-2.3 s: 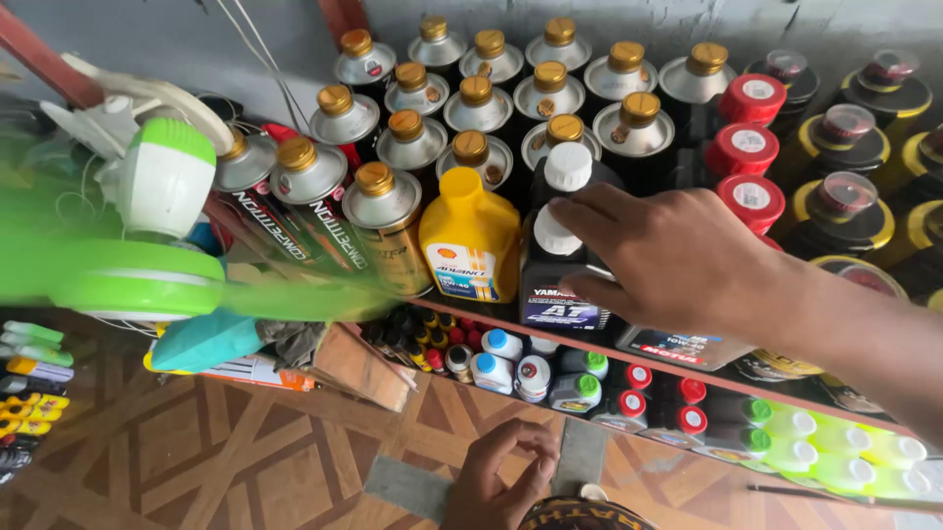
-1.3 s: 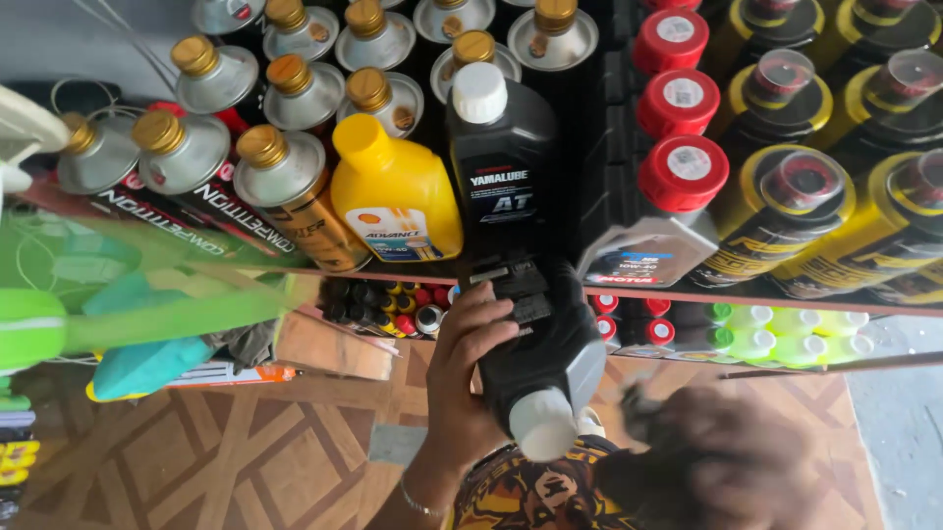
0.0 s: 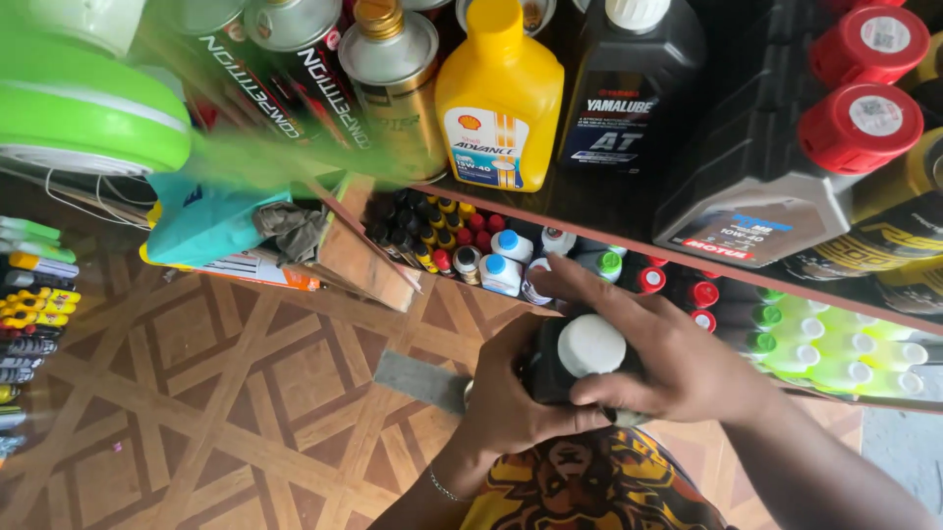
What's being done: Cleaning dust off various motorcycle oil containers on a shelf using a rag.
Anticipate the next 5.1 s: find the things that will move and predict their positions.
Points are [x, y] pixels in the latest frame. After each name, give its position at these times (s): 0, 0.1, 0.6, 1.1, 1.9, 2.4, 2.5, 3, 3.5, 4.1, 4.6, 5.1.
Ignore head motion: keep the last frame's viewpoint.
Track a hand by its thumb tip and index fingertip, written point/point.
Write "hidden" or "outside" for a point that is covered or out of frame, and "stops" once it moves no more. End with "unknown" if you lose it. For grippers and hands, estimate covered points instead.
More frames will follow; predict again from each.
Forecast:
black Yamalube oil bottle with white cap: [572, 368] [579, 370] [567, 359] [607, 350] [665, 368] [686, 372] [696, 358] [665, 407] outside outside outside outside
dark grey rag: [626, 412] [628, 417] hidden hidden hidden [786, 421] [775, 410] [746, 412] [687, 521] outside outside outside
left hand: [600, 419]/[579, 329] [608, 418]/[586, 340] [526, 364]/[520, 289] [611, 381]/[587, 282] [579, 367]/[597, 318] [632, 361]/[615, 283] [712, 414]/[674, 279] [665, 478]/[649, 370] outside/[594, 504] outside/[527, 496] outside/[530, 520] outside
right hand: [574, 405]/[559, 258] [605, 392]/[586, 270] [639, 471]/[658, 352] [623, 402]/[695, 258] [821, 402]/[709, 360] [757, 382]/[686, 354] [766, 393]/[693, 330] [719, 418]/[731, 336] outside/[660, 528] outside/[595, 526] outside outside

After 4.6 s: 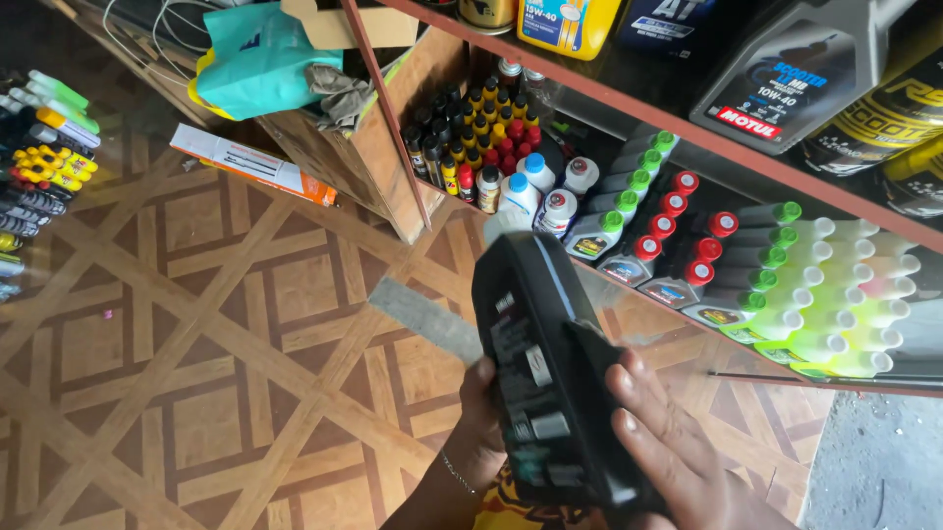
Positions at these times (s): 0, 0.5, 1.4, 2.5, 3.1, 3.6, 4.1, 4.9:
black Yamalube oil bottle with white cap: [553, 368] [520, 390] [442, 305] [506, 304] [572, 261] [718, 37] outside [674, 18]
black Yamalube oil bottle with white cap: [670, 26] [670, 26] [670, 26] [670, 26] [670, 26] [670, 26] outside outside
dark grey rag: [597, 353] [636, 434] [627, 400] [575, 273] [691, 275] outside outside outside
left hand: [489, 368]/[523, 350] [438, 398]/[482, 366] [428, 334]/[424, 253] [520, 348]/[469, 280] [586, 298]/[544, 231] [734, 92]/[673, 12] [710, 74]/[712, 4] [638, 177]/[635, 145]
right hand: [619, 517]/[610, 416] [685, 427]/[655, 382] [598, 400]/[582, 370] [567, 309]/[579, 244] [701, 286]/[680, 248] outside outside outside

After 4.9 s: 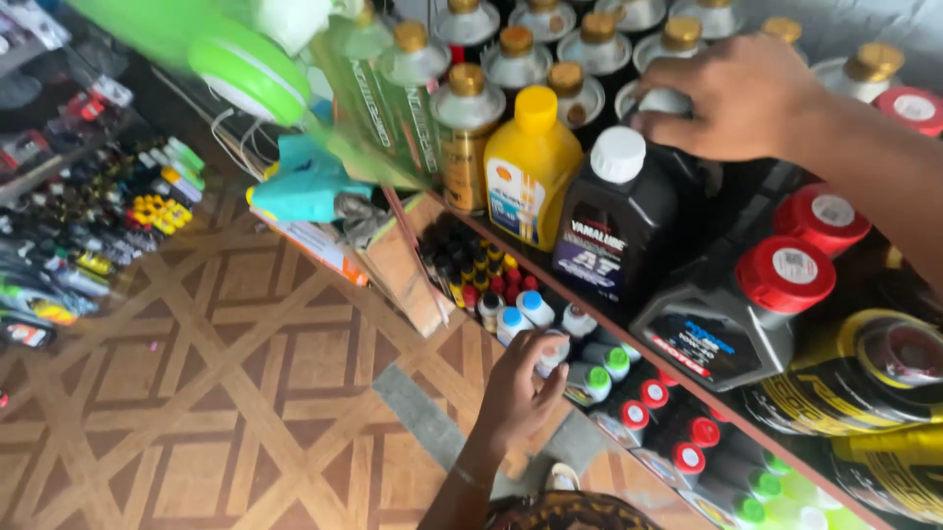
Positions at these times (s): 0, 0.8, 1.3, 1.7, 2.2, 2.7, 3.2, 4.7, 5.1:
black Yamalube oil bottle with white cap: [670, 130] [578, 330] [517, 461] [455, 461] [438, 429] [456, 435] [433, 458] [401, 496] [405, 429]
dark grey rag: [693, 155] [611, 307] [545, 430] [447, 404] [442, 446] [453, 448] hidden [296, 417] [417, 464]
left hand: [564, 369]/[565, 340] [531, 464]/[516, 350] [474, 507]/[499, 419] [412, 529]/[423, 436] [425, 481]/[386, 415] [438, 489]/[402, 438] [421, 494]/[409, 441] [322, 515]/[395, 443] [345, 410]/[386, 390]

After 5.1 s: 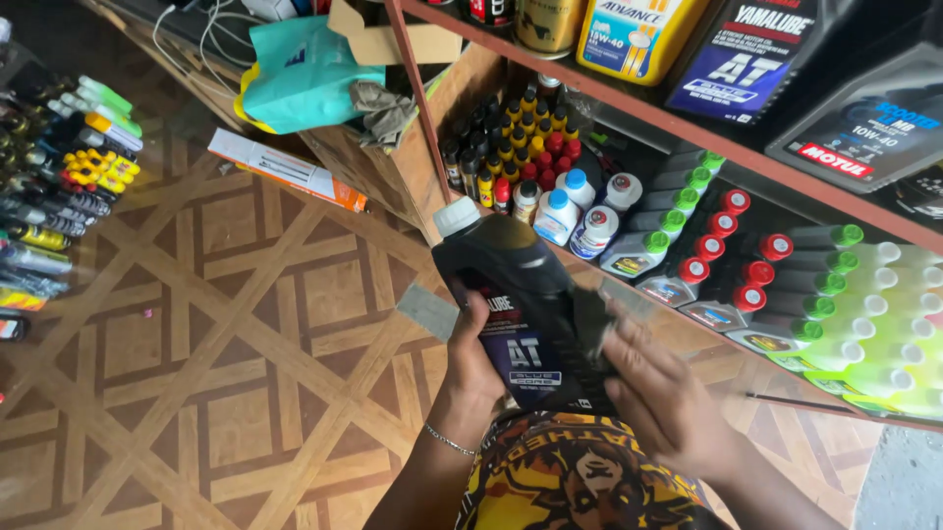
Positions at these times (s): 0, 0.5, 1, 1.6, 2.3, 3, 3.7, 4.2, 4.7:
black Yamalube oil bottle with white cap: [523, 317] [535, 305] [521, 315] [526, 311] [537, 320] [579, 349] [598, 285] [565, 323] [548, 329]
dark grey rag: [592, 324] [544, 308] [592, 348] [557, 325] [684, 329] [606, 267] [675, 360] [591, 331] hidden
left hand: [475, 302]/[503, 277] [526, 333]/[514, 273] [480, 295]/[502, 283] [493, 299]/[516, 279] [486, 296]/[515, 278] [580, 338]/[570, 296] [635, 374]/[532, 236] [559, 359]/[576, 296] [495, 341]/[530, 304]
right hand: [609, 388]/[595, 330] [563, 377]/[568, 296] [589, 410]/[589, 323] [561, 376]/[534, 326] [714, 333]/[696, 289] [623, 276]/[599, 221] [622, 403]/[646, 307] [566, 402]/[594, 281] [537, 440]/[523, 357]

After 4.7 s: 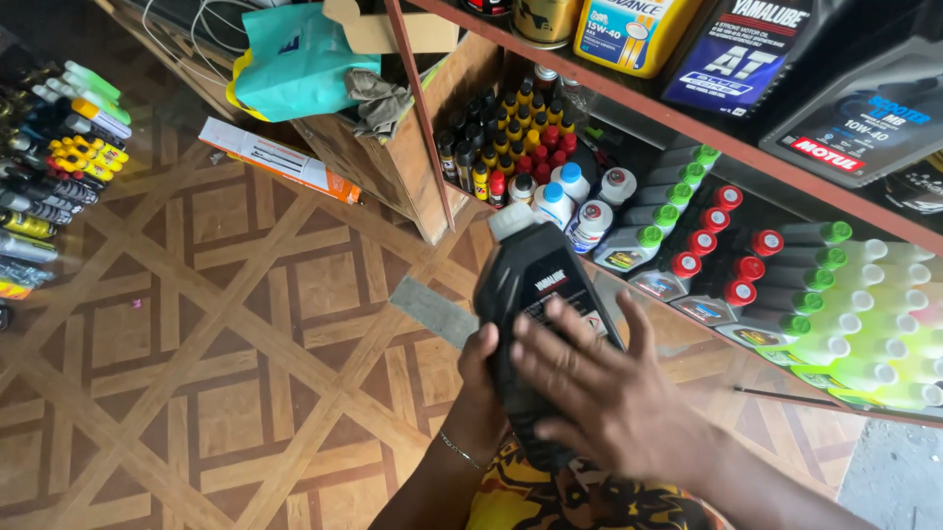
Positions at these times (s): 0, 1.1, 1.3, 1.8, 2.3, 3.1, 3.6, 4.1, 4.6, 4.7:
black Yamalube oil bottle with white cap: [545, 324] [578, 364] [540, 364] [541, 350] [527, 347] [533, 342] [643, 228] outside outside outside
dark grey rag: hidden [599, 291] [607, 362] [577, 432] [591, 380] [659, 325] [671, 322] [864, 276] [929, 76] [940, 42]
left hand: [492, 335]/[528, 298] [542, 370]/[548, 284] [466, 349]/[485, 311] [462, 299]/[500, 288] [468, 304]/[500, 293] [456, 311]/[488, 296] [651, 278]/[579, 190] outside outside outside
right hand: [532, 432]/[519, 349] [600, 302]/[571, 238] [618, 382]/[587, 320] [576, 416]/[587, 360] [590, 351]/[577, 278] [652, 336]/[624, 276] [664, 346]/[698, 233] outside unknown

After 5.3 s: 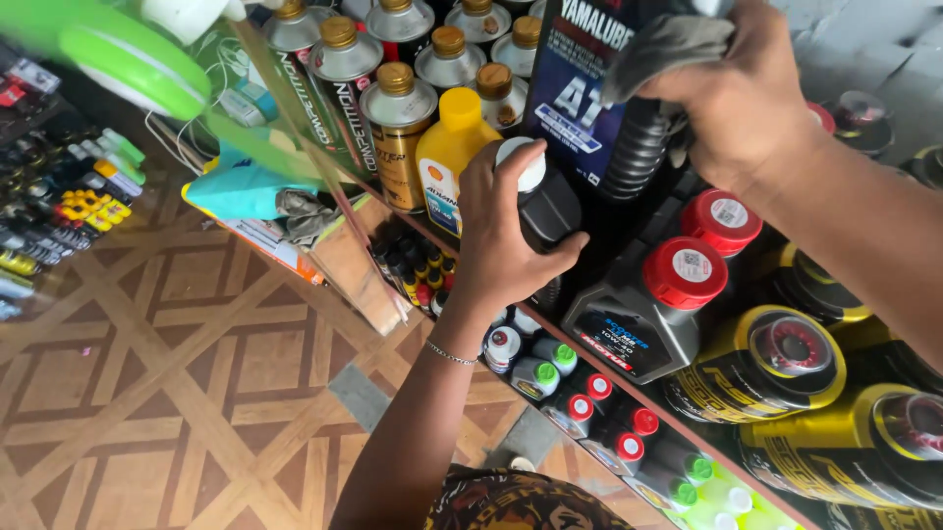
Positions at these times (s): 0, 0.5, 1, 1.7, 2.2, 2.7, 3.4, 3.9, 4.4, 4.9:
black Yamalube oil bottle with white cap: [539, 213] [538, 221] [541, 214] [532, 209] [520, 198] stops
black Yamalube oil bottle with white cap: [607, 88] [566, 97] [567, 116] [574, 144] stops
dark grey rag: [666, 52] [592, 148] [596, 150] [776, 79] [635, 135] [643, 127] [830, 113] outside outside outside
gold oil can with gold cap: [659, 116] [659, 116] [659, 116] [659, 116] [659, 116] [738, 79] [873, 16] outside outside outside
left hand: [576, 237]/[543, 147] [585, 237]/[514, 132] [579, 241]/[524, 131] [579, 239]/[528, 131] [532, 279]/[480, 219] [472, 321]/[472, 294] [653, 238]/[634, 124] [891, 237]/outside [893, 212]/outside [898, 129]/outside
right hand: [640, 84]/[663, 21] [588, 174]/[588, 115] [590, 182]/[601, 100] [770, 67]/[753, 43] [636, 190]/[638, 105] [641, 174]/[653, 105] outside outside unknown

